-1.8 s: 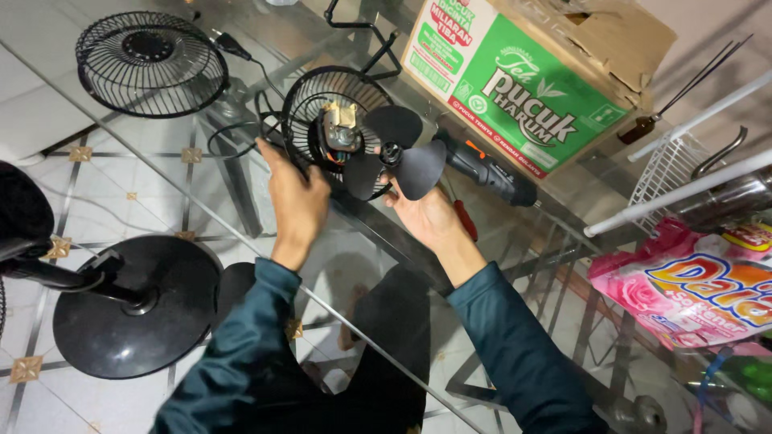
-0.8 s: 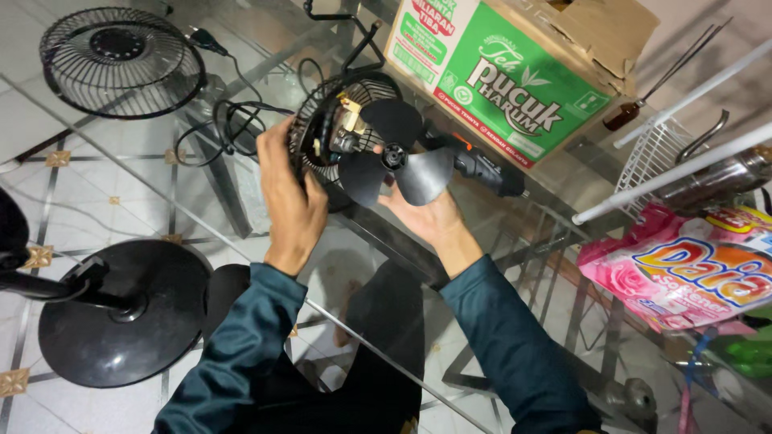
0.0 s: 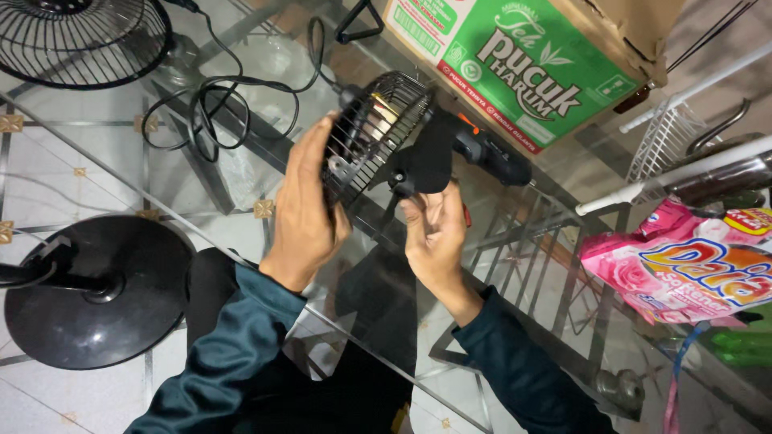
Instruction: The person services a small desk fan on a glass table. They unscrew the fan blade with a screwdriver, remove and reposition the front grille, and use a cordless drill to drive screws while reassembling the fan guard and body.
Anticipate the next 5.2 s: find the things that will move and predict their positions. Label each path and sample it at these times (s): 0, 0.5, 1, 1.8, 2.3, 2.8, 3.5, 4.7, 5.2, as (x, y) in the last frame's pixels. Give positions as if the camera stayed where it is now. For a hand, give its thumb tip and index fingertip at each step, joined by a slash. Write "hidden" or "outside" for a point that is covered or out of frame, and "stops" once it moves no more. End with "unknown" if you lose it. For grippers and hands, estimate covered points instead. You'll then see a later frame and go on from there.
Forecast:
small black fan body with motor and rear guard: (374, 135) (395, 146) (405, 156) (421, 160) (431, 164) stops
black three-blade fan propeller: (410, 176) (415, 177) (425, 179) (440, 184) (443, 179) (435, 181) (446, 184) (456, 177) (452, 176)
red-handled screwdriver: (466, 213) (466, 213) (466, 213) (466, 213) (466, 213) (466, 213) hidden (559, 147) (536, 150)
left hand: (326, 194)/(322, 121) (343, 195)/(351, 135) (376, 209)/(371, 145) (400, 217)/(399, 153) (428, 218)/(410, 152) (424, 215)/(403, 151) (418, 208)/(400, 151) (414, 200)/(403, 150) (411, 201)/(400, 149)
right hand: (404, 201)/(419, 174) (407, 198)/(424, 167) (411, 196)/(428, 169) (413, 196)/(430, 172) (418, 211)/(435, 171) (414, 204)/(434, 179) (467, 181)/(488, 160) (529, 158)/(560, 130) (508, 163)/(538, 133)

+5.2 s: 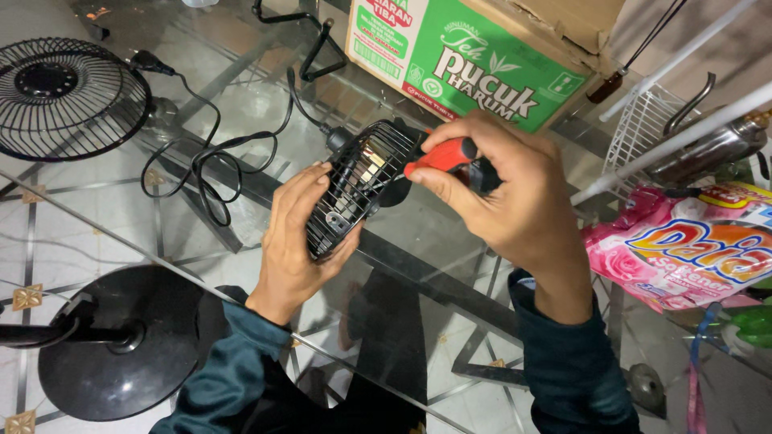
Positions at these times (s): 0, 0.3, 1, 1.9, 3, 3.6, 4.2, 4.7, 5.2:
small black fan body with motor and rear guard: (362, 184) (361, 183) (355, 180) (358, 182) (353, 183) (355, 186) (349, 183) stops
black three-blade fan propeller: (386, 194) (385, 194) (377, 194) (383, 196) (378, 195) stops
red-handled screwdriver: (428, 163) (424, 164) (411, 155) (405, 180) (394, 183) (404, 197) (392, 174) (395, 171) (410, 178)
right hand: (413, 177)/(433, 147) (408, 179)/(429, 148) (432, 145)/(437, 123) (413, 189)/(432, 154) (393, 195)/(424, 158) (369, 183)/(425, 190) (403, 159)/(412, 149) (385, 160)/(416, 150) (378, 156)/(422, 180)

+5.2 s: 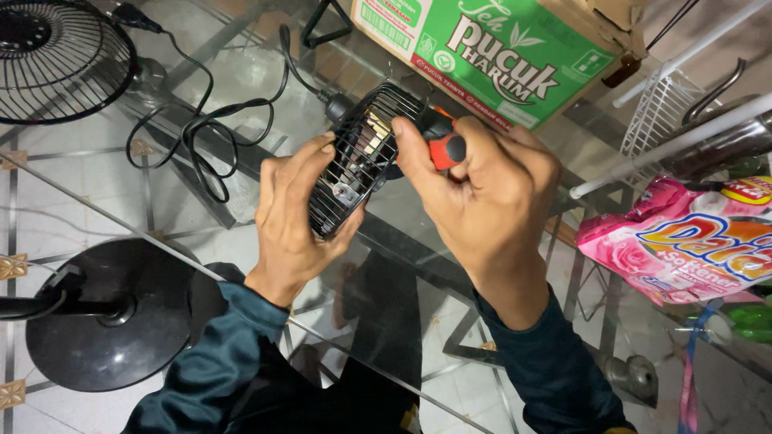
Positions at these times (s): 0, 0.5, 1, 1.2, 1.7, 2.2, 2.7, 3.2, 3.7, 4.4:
small black fan body with motor and rear guard: (363, 157) (346, 148) (308, 133) (306, 133) (284, 133) (294, 137) (302, 138) (303, 137) (303, 139) (307, 135)
black three-blade fan propeller: (390, 172) (368, 168) (331, 151) (331, 149) (304, 134) (312, 134) stops
red-handled screwdriver: (438, 153) (490, 129) (449, 138) (439, 145) (427, 164) (429, 163) (425, 157) (437, 164) stops
left hand: (357, 195)/(326, 147) (353, 188)/(300, 141) (325, 174)/(238, 125) (321, 172)/(235, 124) (282, 154)/(204, 123) (285, 153)/(220, 124) (273, 147)/(223, 125) (269, 146)/(241, 131) (222, 150)/(218, 130) outside
right hand: (400, 127)/(450, 156) (555, 95)/(545, 122) (479, 143)/(465, 127) (468, 162)/(456, 141) (438, 196)/(449, 173) (433, 183)/(448, 149) (417, 149)/(423, 122) (352, 175)/(347, 145) (359, 167)/(356, 135) (221, 299)/(176, 300)

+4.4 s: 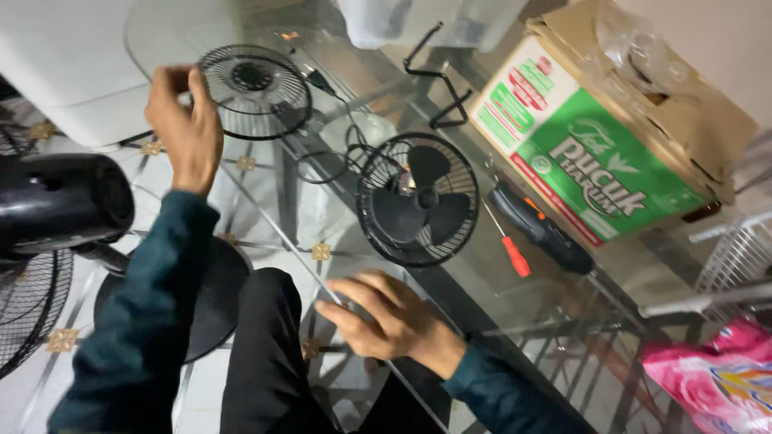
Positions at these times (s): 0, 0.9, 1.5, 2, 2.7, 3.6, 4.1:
round black front fan grille: (252, 90) (229, 71) (164, 36) (94, 7) (509, 182) (432, 206) (426, 203)
left hand: (192, 64)/(195, 70) (166, 33)/(185, 34) (68, 40)/(92, 29) outside/(24, 91) (292, 214)/(321, 206) (446, 277)/(359, 198) (441, 272)/(355, 198)
right hand: (344, 311)/(324, 301) (202, 113)/(280, 69) (168, 121)/(238, 37) (277, 32)/(269, 20) (581, 159)/(555, 159) (487, 165)/(487, 154) (440, 189)/(473, 150)

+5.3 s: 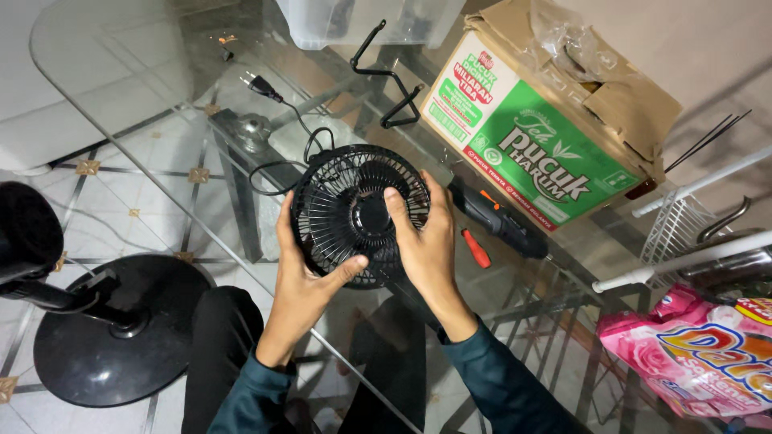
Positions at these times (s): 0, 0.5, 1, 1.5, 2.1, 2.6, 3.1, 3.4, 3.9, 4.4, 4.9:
small black fan body with motor and rear guard: (359, 211) (363, 211) (368, 214) (370, 218) (367, 225) (367, 223) (367, 223) (366, 218) (359, 216) stops
black three-blade fan propeller: (368, 212) (372, 215) (379, 220) (380, 228) (377, 238) (377, 237) (378, 237) (375, 227) (367, 219) stops
left hand: (367, 262)/(295, 190) (370, 275)/(294, 193) (377, 279)/(292, 197) (375, 279)/(294, 189) (379, 278)/(299, 192) (379, 278)/(298, 188) (378, 278)/(297, 187) (378, 270)/(302, 182) (374, 267)/(305, 183) (376, 267)/(309, 186) (385, 265)/(310, 187)
right hand: (391, 193)/(422, 171) (397, 195)/(417, 173) (403, 196)/(419, 174) (409, 203)/(429, 175) (407, 216)/(435, 182) (407, 214)/(431, 185) (407, 216)/(432, 186) (405, 209)/(427, 184) stops

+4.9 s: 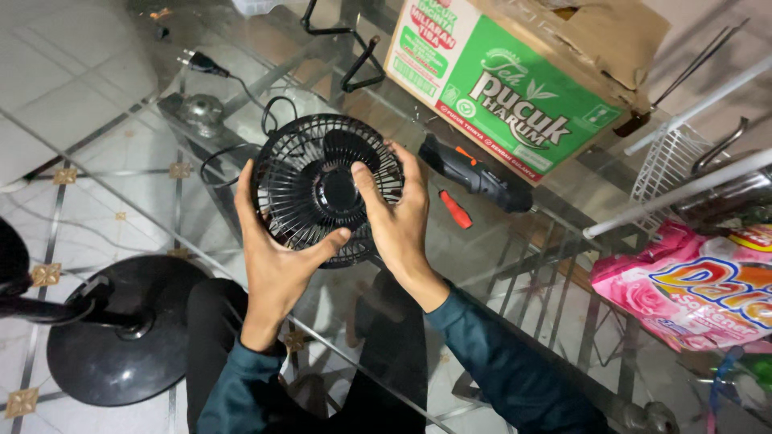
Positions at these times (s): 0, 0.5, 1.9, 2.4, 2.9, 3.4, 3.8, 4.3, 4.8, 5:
small black fan body with motor and rear guard: (328, 188) (332, 189) (336, 161) (335, 163) (336, 162) (356, 161) (368, 172) (371, 173) (378, 174) (379, 175)
black three-blade fan propeller: (337, 190) (341, 191) (347, 168) (344, 170) (346, 168) (368, 171) (378, 182) (381, 183) (387, 185) (389, 185)
round black front fan grille: (332, 190) (335, 192) (341, 167) (339, 169) (342, 168) (362, 169) (377, 183) (381, 184) (386, 186) (388, 186)
small metal screw: hidden hidden hidden (419, 106) (437, 78) (428, 77) (385, 116) (382, 111) (384, 116) (388, 116)
left hand: (347, 232)/(251, 157) (349, 233)/(257, 160) (356, 212)/(271, 139) (354, 213)/(269, 140) (356, 212)/(271, 138) (374, 215)/(292, 130) (383, 233)/(303, 142) (388, 234)/(309, 141) (390, 237)/(314, 142) (390, 237)/(316, 142)
right hand: (360, 166)/(384, 142) (479, 108)/(474, 96) (412, 127)/(416, 125) (421, 112)/(422, 108) (444, 81)/(442, 75) (439, 75)/(435, 70) (399, 112)/(391, 103) stops

